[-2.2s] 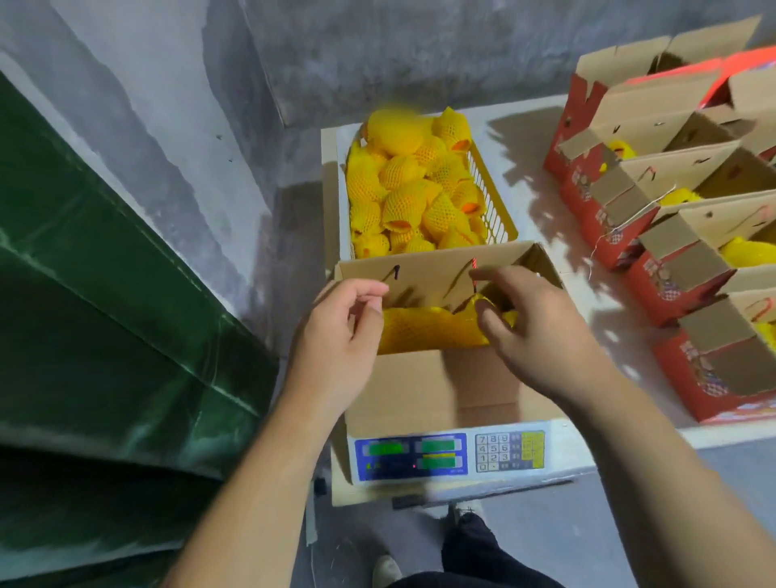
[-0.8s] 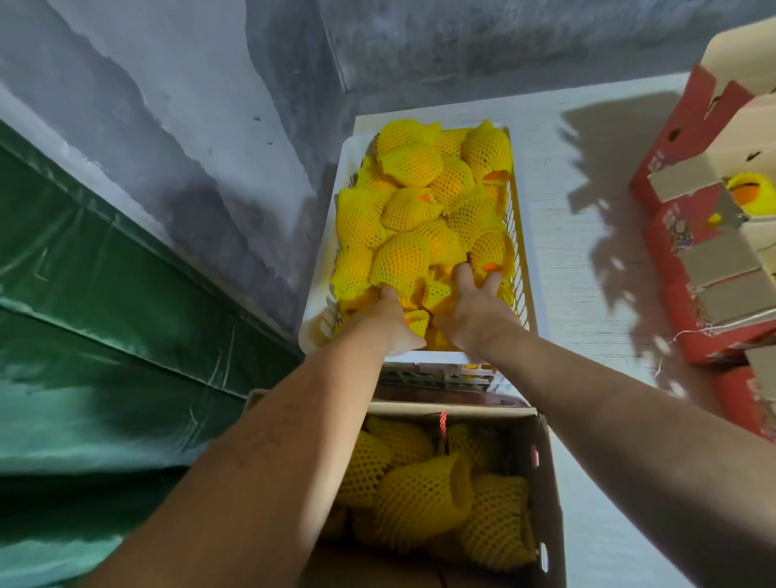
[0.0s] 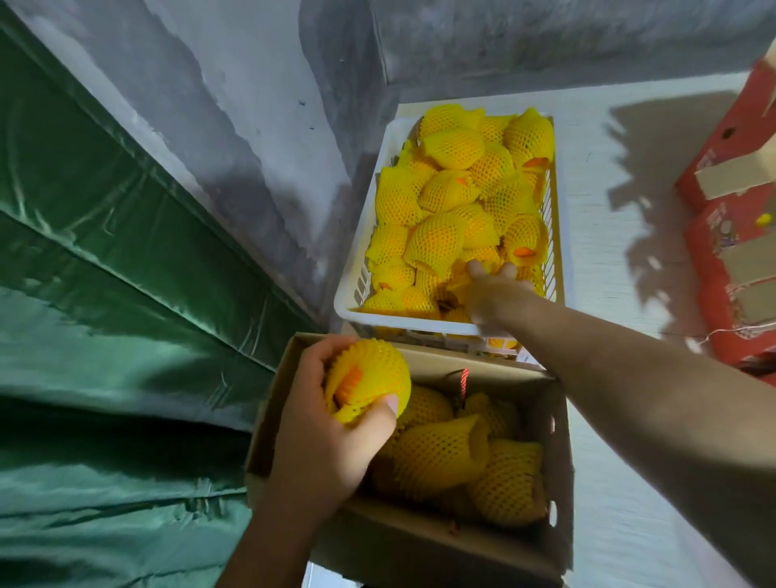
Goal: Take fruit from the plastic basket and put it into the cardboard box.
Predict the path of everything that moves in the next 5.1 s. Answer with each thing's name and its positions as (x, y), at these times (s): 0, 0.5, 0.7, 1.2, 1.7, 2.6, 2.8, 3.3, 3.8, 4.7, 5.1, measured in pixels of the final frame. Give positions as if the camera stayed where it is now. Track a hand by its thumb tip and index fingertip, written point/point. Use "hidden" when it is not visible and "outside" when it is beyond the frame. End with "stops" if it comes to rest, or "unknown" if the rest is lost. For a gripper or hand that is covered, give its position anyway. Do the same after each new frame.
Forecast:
fruit in yellow foam net: (367, 379) (384, 384) (394, 373) (360, 317) (262, 363) (276, 403) (285, 411) (321, 436) (305, 448) (330, 384) (330, 384)
fruit in yellow foam net: hidden (487, 296) (509, 261) (421, 493) (363, 555) (529, 450) (490, 423) stops
fruit in yellow foam net: hidden (497, 251) (524, 207) (429, 304) (366, 421) (400, 397) stops
left hand: (391, 408)/(359, 342) (411, 414)/(380, 351) (411, 412)/(382, 342) (244, 464)/(290, 339) (83, 483)/(169, 432) (71, 536)/(168, 518) (50, 552)/(141, 504) outside/(147, 556) outside/(161, 574) outside outside
right hand: (484, 333)/(473, 268) (471, 267)/(495, 245) (505, 227)/(533, 212) (317, 486)/(266, 502) outside (422, 555)/(534, 496) (425, 538)/(499, 484) outside outside/(180, 529) (291, 530)/(305, 425) outside/(190, 527)

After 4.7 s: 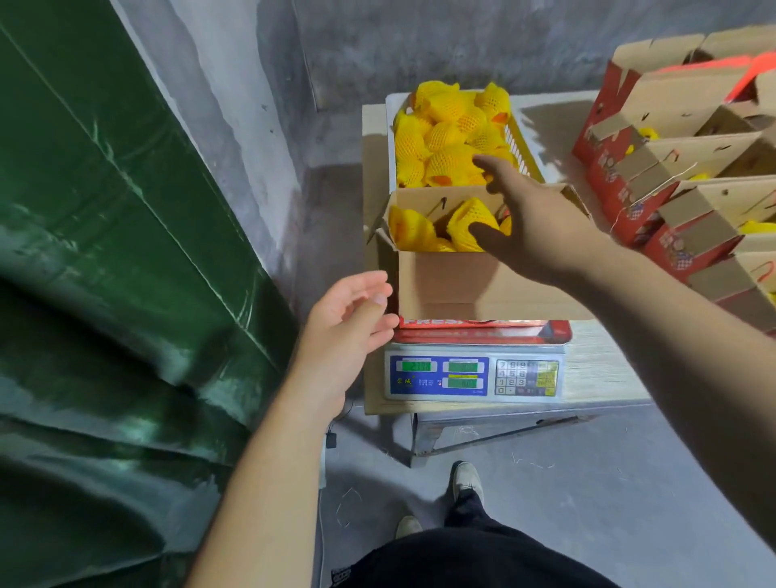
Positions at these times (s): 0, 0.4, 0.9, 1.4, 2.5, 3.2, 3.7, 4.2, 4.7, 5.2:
fruit in yellow foam net: hidden hidden hidden (464, 139) (445, 119) (466, 249) stops
fruit in yellow foam net: (504, 166) (504, 166) (504, 166) (504, 166) (504, 172) (593, 176) (448, 194) (464, 221) (462, 305) hidden
left hand: (379, 292)/(386, 272) (398, 280)/(405, 264) (424, 242)/(427, 227) (464, 133)/(471, 125) (484, 111)/(432, 109) (472, 205)/(450, 169) (447, 223)/(417, 186) (444, 232)/(432, 187) (434, 292)/(439, 284) (401, 270)/(415, 253)
right hand: (472, 236)/(480, 163) (440, 268)/(430, 217) (449, 240)/(435, 210) (522, 148)/(512, 138) (506, 172)/(507, 154) (614, 140)/(586, 159) (467, 224)/(463, 172) (462, 232)/(459, 207) (457, 308)/(453, 283) (523, 262)/(539, 211)

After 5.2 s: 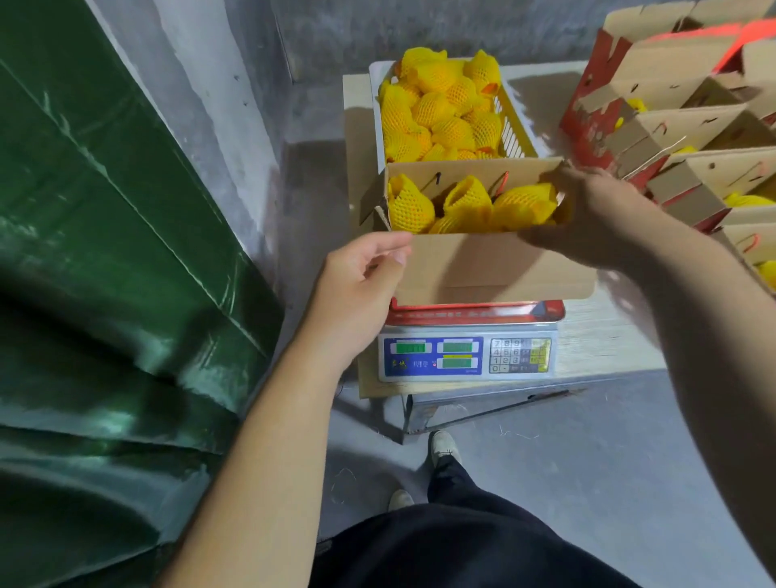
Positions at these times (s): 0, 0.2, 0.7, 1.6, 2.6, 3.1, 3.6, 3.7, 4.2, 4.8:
fruit in yellow foam net: (434, 75) (434, 75) (434, 75) (434, 75) (436, 75) (434, 48) (429, 151) (404, 140) hidden hidden
fruit in yellow foam net: (483, 73) (483, 73) (483, 73) (483, 73) (489, 74) (530, 65) (566, 112) (577, 130) (600, 183) (537, 196)
left hand: (400, 249)/(415, 230) (402, 245)/(416, 228) (420, 257)/(431, 241) (462, 102)/(477, 89) (446, 97)/(442, 55) (461, 33)/(431, 47) (442, 102)/(429, 134) (417, 96)/(404, 109) (429, 195)/(437, 185) (482, 245)/(459, 194)
right hand: (523, 237)/(539, 183) (477, 241)/(481, 197) (457, 270)/(451, 224) (530, 114)/(521, 98) (483, 109)/(489, 66) (512, 85)/(532, 60) (559, 153)/(551, 82) (563, 170)/(569, 97) (570, 213)/(595, 133) (548, 193)/(549, 121)

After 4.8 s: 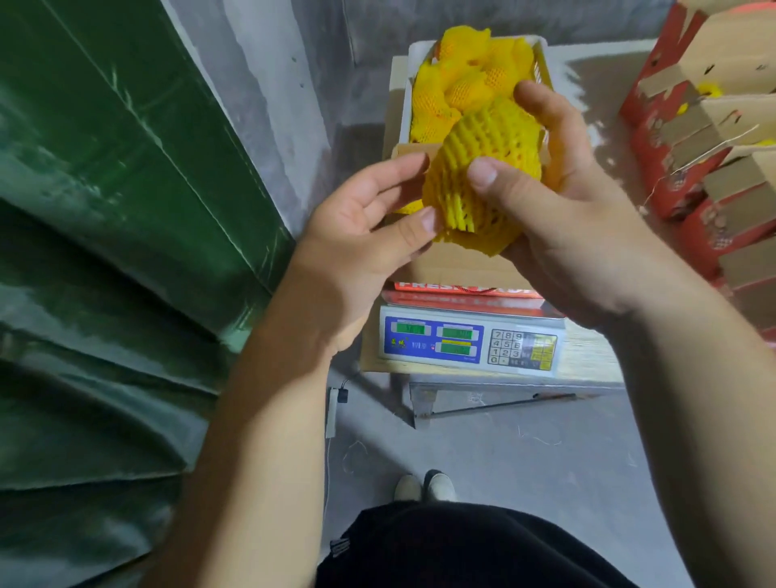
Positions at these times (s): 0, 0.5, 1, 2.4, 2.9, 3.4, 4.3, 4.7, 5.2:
fruit in yellow foam net: (483, 176) (479, 194) (483, 187) hidden hidden (592, 187) (423, 151) (430, 130) (443, 116)
left hand: (429, 222)/(420, 173) (412, 196)/(431, 202) (407, 230)/(403, 202) unknown
right hand: (475, 171)/(508, 101) (439, 245)/(474, 137) (455, 202)/(473, 165) unknown

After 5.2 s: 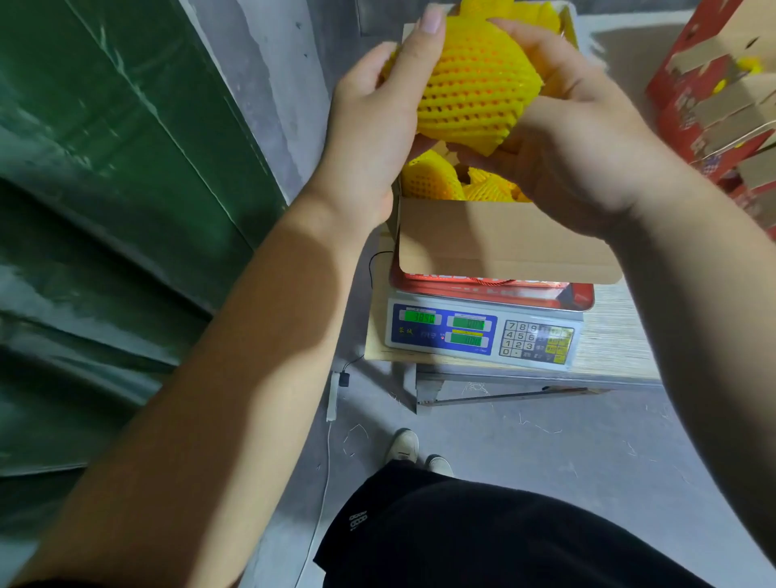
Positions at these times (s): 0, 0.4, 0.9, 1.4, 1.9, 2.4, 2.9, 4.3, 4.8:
fruit in yellow foam net: (470, 82) (472, 94) (476, 152) (474, 157) (474, 157) (474, 157) (478, 137) (503, 64) (483, 130)
fruit in yellow foam net: hidden hidden hidden hidden hidden hidden hidden outside (447, 108)
left hand: (423, 40)/(438, 70) (428, 48)/(419, 69) (429, 119)/(430, 106) (431, 150)/(440, 147) (431, 144)/(440, 139) (405, 137)/(417, 130) (463, 137)/(466, 119) (555, 33)/(514, 28) (440, 116)/(447, 94)
right hand: (479, 120)/(480, 56) (514, 37)/(450, 67) (465, 168)/(473, 113) (453, 169)/(444, 136) (457, 151)/(448, 123) (487, 156)/(496, 101) (468, 165)/(470, 107) (542, 99)/(540, 77) (554, 94)/(565, 66)

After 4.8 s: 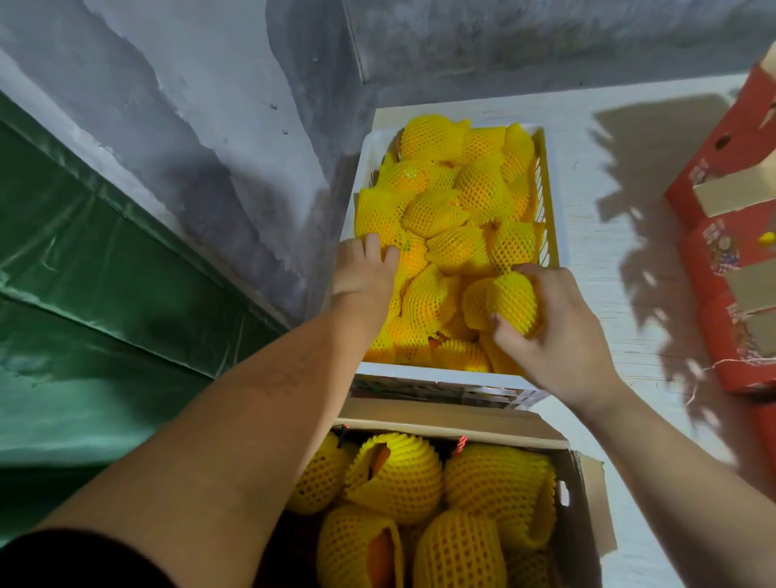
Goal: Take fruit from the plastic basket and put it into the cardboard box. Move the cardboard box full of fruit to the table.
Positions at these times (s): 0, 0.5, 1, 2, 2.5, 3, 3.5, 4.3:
open cardboard box: (443, 503) (443, 503) (443, 503) (443, 503) (443, 503) (443, 503) (443, 503) outside
fruit in yellow foam net: (512, 303) (513, 306) outside outside outside outside stops
fruit in yellow foam net: (382, 273) (369, 265) (261, 559) outside stops
left hand: (370, 290)/(380, 259) (402, 277)/(384, 243) outside/(256, 517) outside outside outside outside/(161, 574) outside
right hand: (496, 317)/(515, 269) (492, 320)/(510, 277) outside/(659, 544) outside outside/(218, 553) outside outside/(287, 574) outside

